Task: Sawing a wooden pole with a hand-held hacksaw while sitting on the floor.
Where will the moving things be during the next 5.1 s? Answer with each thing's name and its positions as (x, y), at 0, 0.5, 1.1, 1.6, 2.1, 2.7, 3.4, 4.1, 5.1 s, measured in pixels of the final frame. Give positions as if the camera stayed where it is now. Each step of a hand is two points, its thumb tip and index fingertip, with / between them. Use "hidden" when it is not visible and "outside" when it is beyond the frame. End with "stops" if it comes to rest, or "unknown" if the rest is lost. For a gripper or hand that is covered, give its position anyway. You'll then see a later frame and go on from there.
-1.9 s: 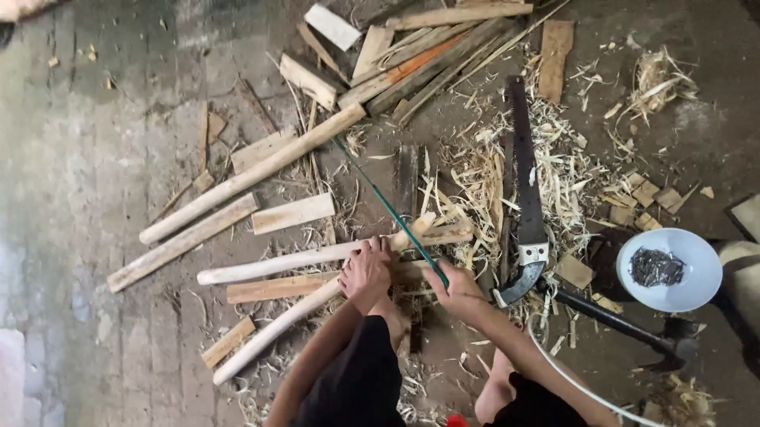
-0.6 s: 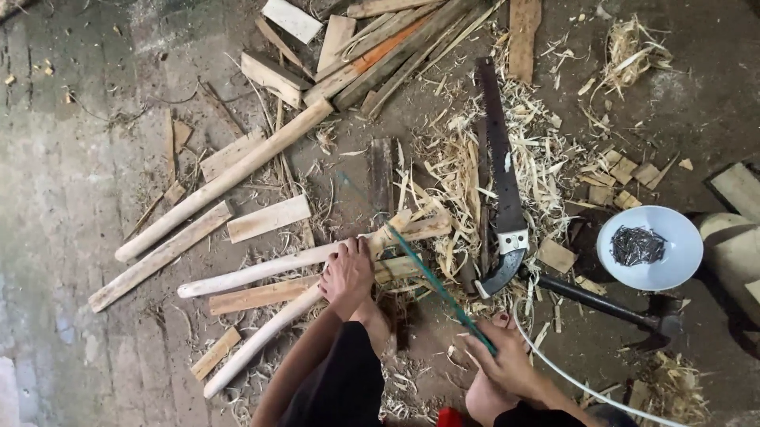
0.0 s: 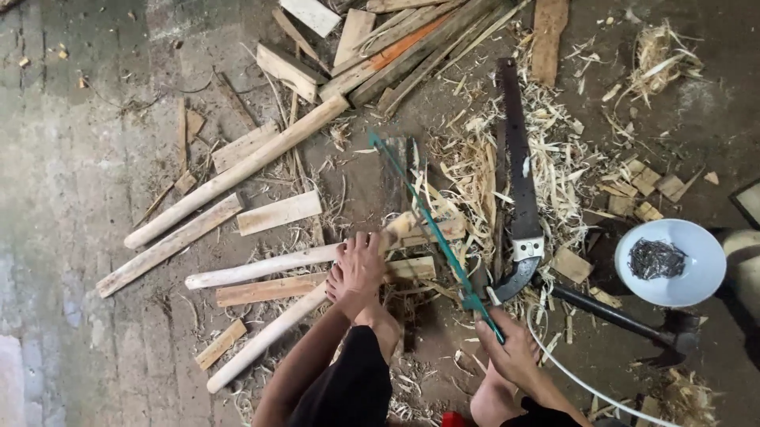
green hacksaw: (437, 236) (429, 234) (426, 234) (412, 247) (411, 245) (403, 237) (402, 232) (404, 237) (392, 239)
left hand: (382, 249)/(382, 241) (375, 268)/(365, 244) (318, 308)/(312, 286) (372, 262)/(360, 242) (394, 241)/(379, 239) (392, 241)/(375, 241) (392, 255)/(375, 238) (388, 246)/(373, 240) (396, 251)/(374, 233)
right hand: (481, 326)/(478, 329) (481, 314)/(475, 319) (479, 315)/(475, 322) (468, 320)/(465, 320) (467, 318)/(463, 320) (451, 301)/(450, 307) (447, 299)/(447, 306) (450, 306)/(451, 306) (440, 311)/(443, 306)

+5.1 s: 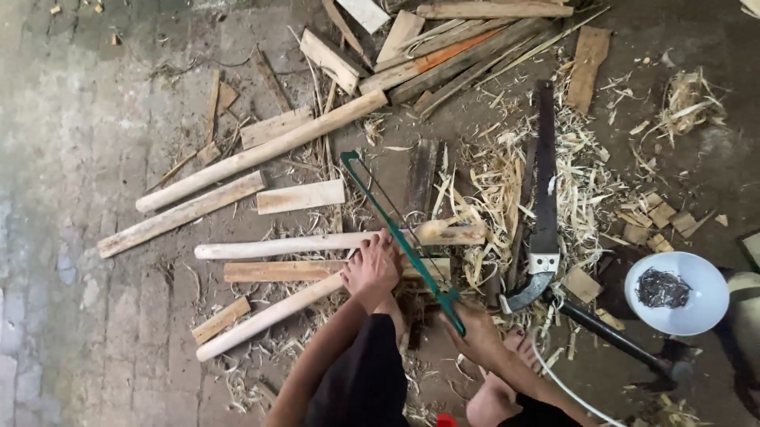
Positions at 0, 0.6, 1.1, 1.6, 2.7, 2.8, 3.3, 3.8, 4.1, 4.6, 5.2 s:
green hacksaw: (404, 242) (412, 269) (391, 229) (399, 242) (416, 249) (407, 234) (401, 230) (423, 254) (395, 222) (401, 226) (421, 263)
left hand: (408, 254)/(387, 234) (383, 261)/(377, 242) (390, 259)/(383, 248) (404, 255)/(385, 242) (401, 257)/(391, 242) (400, 261)/(391, 243) (394, 263)/(392, 241) (401, 257)/(393, 240) (392, 261)/(388, 251) (395, 256)/(392, 241) (400, 255)/(395, 241)
right hand: (446, 318)/(449, 313) (460, 349)/(463, 346) (434, 303)/(443, 314) (441, 312)/(446, 319) (457, 323)/(461, 334) (447, 304)/(456, 322) (444, 297)/(448, 309) (459, 324)/(466, 336) (433, 294)/(441, 301) (440, 301)/(444, 310) (460, 327)/(464, 333)

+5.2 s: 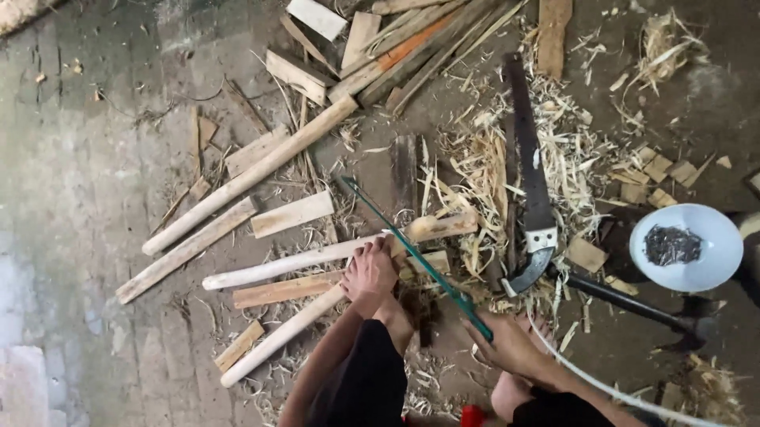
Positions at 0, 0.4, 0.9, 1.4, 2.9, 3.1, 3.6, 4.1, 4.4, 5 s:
green hacksaw: (418, 257) (381, 218) (400, 221) (404, 224) (402, 254) (400, 250) (381, 222) (379, 228) (377, 226) (384, 242)
peeled wooden pole with a knobby end: (328, 300) (324, 294) (334, 300) (340, 300) (319, 287) (319, 286) (321, 287) (320, 290) (320, 285) (320, 292)
left hand: (397, 251)/(391, 237) (384, 263)/(382, 243) (389, 261)/(391, 247) (402, 253)/(393, 245) (391, 242)/(381, 232) (391, 241)/(381, 231) (390, 249)/(383, 241) (388, 247)/(383, 237) (391, 242)/(382, 224) (388, 239)/(381, 232)
right hand: (463, 318)/(468, 323) (422, 287)/(436, 291) (438, 289)/(448, 284) (438, 283)/(443, 287) (455, 329)/(459, 326) (450, 324)/(454, 322) (427, 296)/(435, 297) (426, 300)/(435, 307) (422, 299)/(429, 305) (428, 310)/(437, 316)

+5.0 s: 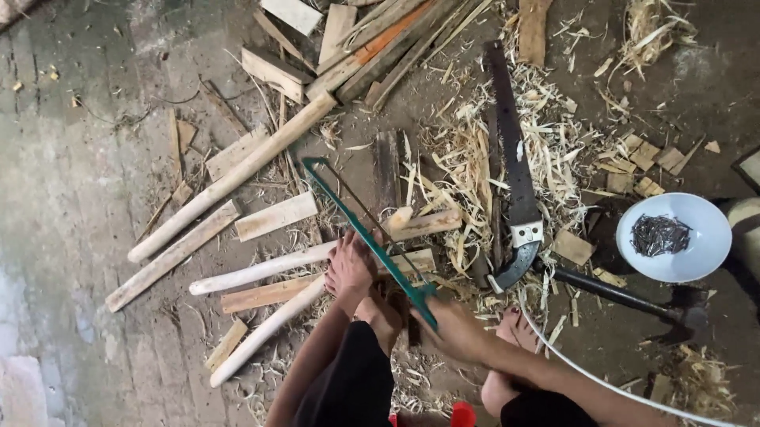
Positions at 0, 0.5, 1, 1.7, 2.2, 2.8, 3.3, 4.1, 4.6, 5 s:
green hacksaw: (370, 241) (382, 250) (383, 250) (356, 202) (364, 223) (392, 260) (399, 263) stops
left hand: (375, 238)/(368, 231) (374, 246)/(369, 237) (379, 252)/(369, 241) (364, 246)/(365, 228) (368, 247)/(367, 229) (376, 248)/(368, 234) (381, 246)/(369, 230) stops
right hand: (416, 308)/(425, 314) (421, 326)/(432, 324) (435, 329)/(442, 321) (399, 278)/(406, 288) (416, 299)/(418, 302) (445, 337)/(448, 332) (452, 343)/(457, 341) stops

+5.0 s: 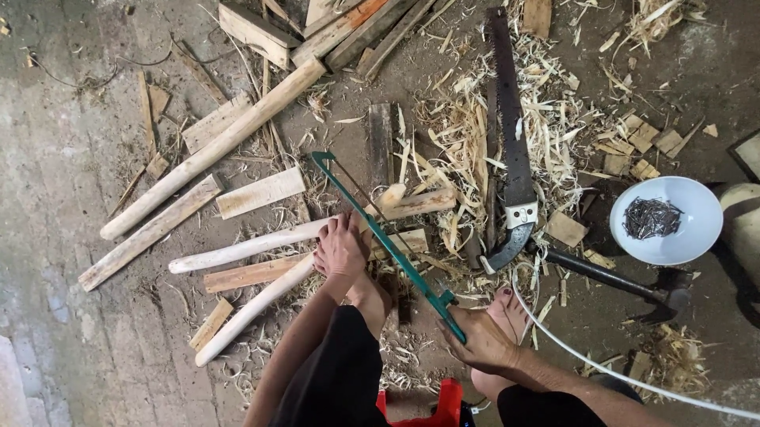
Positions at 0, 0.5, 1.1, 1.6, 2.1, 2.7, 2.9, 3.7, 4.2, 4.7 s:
green hacksaw: (388, 246) (388, 245) (371, 215) (354, 194) (348, 197) (398, 212) (384, 198) (402, 246) (361, 209) (354, 188)
right hand: (444, 326)/(449, 329) (442, 328)/(449, 330) (415, 296)/(425, 301) (403, 273)/(415, 278) (402, 280)/(413, 282) (446, 288)/(456, 303) (428, 280)/(438, 290) (456, 327)/(463, 329) (417, 286)/(428, 291) (395, 264)/(408, 277)

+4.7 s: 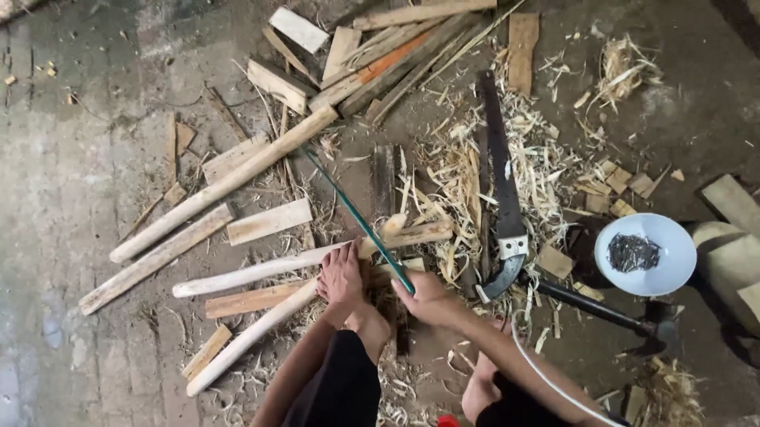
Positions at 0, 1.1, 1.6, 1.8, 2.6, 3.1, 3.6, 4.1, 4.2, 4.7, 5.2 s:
green hacksaw: (359, 219) (377, 252) (372, 239) (362, 224) (346, 235) (362, 216) (382, 234) (377, 259) (367, 251) (375, 226) (355, 224)
right hand: (395, 291)/(407, 304) (422, 327)/(428, 336) (413, 308)/(425, 322) (405, 295)/(412, 306) (394, 303)/(401, 310) (400, 296)/(414, 308) (418, 308)/(430, 322) (418, 337)/(429, 344) (414, 323)/(420, 328) (414, 298)/(413, 304) (402, 297)/(412, 304)

